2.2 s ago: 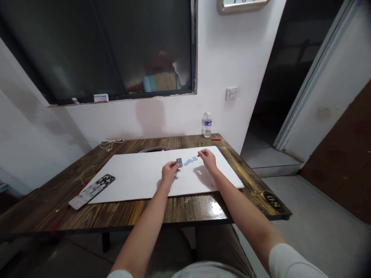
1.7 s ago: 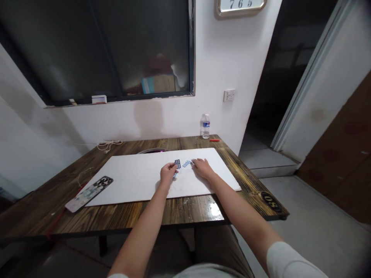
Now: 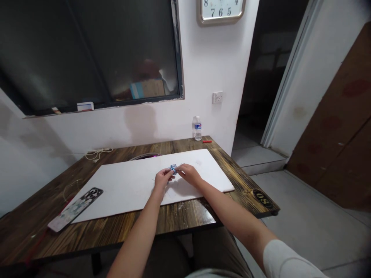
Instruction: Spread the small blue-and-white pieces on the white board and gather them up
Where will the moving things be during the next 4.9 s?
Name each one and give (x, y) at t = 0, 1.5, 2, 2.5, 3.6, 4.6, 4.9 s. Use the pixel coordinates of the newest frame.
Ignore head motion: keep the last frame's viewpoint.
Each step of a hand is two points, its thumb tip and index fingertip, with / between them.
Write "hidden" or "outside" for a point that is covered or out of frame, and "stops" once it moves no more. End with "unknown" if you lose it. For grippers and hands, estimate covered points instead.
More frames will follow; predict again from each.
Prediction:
right hand: (177, 171)/(174, 170) (187, 170)/(184, 168) (188, 170)/(185, 169) (184, 175)/(184, 177) (177, 167)/(178, 168) (176, 190)/(175, 182) (176, 187)/(178, 187)

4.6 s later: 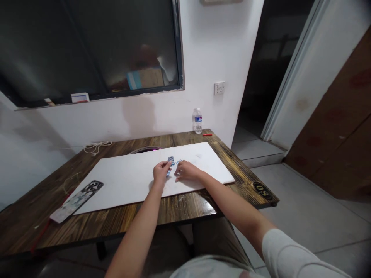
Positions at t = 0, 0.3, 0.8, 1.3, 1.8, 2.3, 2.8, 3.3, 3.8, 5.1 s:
right hand: (176, 182)/(175, 175) (176, 180)/(178, 179) (176, 177)/(176, 176) (176, 174)/(174, 170) (176, 161)/(177, 162) (175, 162)/(173, 163) (176, 166)/(176, 161) (176, 167)/(177, 163) (195, 146)/(194, 148) (198, 160)/(196, 160)

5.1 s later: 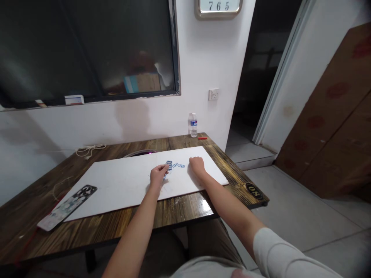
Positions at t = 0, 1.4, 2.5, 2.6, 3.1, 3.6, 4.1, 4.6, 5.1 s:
right hand: (194, 164)/(192, 164) (196, 163)/(194, 164) (194, 160)/(191, 159) (191, 161)/(186, 159) (174, 165)/(172, 161) (172, 166)/(176, 161) (179, 159)/(180, 160) (184, 167)/(181, 166) (183, 167)/(182, 166)

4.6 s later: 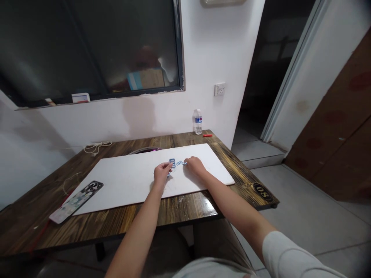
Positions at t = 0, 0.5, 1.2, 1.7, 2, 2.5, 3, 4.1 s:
small blue-and-white piece: (185, 163) (184, 161) (177, 161) hidden hidden hidden hidden hidden
right hand: (188, 164)/(185, 163) (187, 164)/(186, 164) (179, 162)/(176, 160) (177, 164)/(180, 159) (180, 158)/(180, 161) (182, 168)/(179, 166) (181, 167)/(182, 169) (182, 167)/(184, 168)

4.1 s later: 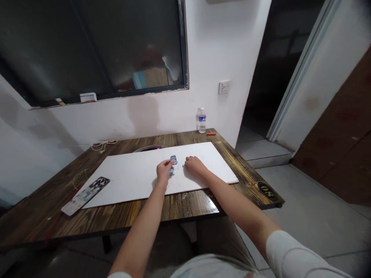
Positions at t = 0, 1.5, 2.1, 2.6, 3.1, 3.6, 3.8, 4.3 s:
small blue-and-white piece: hidden hidden (173, 179) (173, 182) (172, 183) (171, 182) (174, 175) (179, 162)
left hand: (175, 160)/(173, 161) (182, 164)/(180, 165) (173, 159)/(172, 160) stops
right hand: (185, 165)/(187, 166) (180, 163)/(184, 158) (178, 189)/(172, 180) (176, 186)/(173, 181) (175, 185)/(174, 182) (174, 184)/(172, 181) (173, 178)/(173, 177) (177, 166)/(178, 160)

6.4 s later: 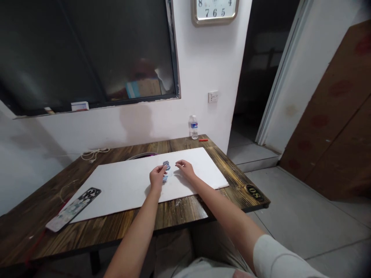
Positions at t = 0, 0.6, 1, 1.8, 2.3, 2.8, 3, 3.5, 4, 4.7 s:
small blue-and-white piece: (165, 178) (165, 180) (166, 180) (174, 166) hidden hidden hidden hidden hidden hidden
left hand: (167, 166)/(166, 166) (161, 165)/(160, 166) (162, 165)/(160, 166) (170, 168)/(168, 169) (170, 167)/(168, 169) (169, 167)/(167, 169) (169, 168)/(167, 168) (170, 168)/(168, 169) (170, 168)/(168, 169) (173, 170)/(172, 172)
right hand: (176, 165)/(175, 165) (167, 184)/(163, 179) (168, 183)/(167, 183) (176, 168)/(173, 168) (179, 169)/(170, 167) unknown

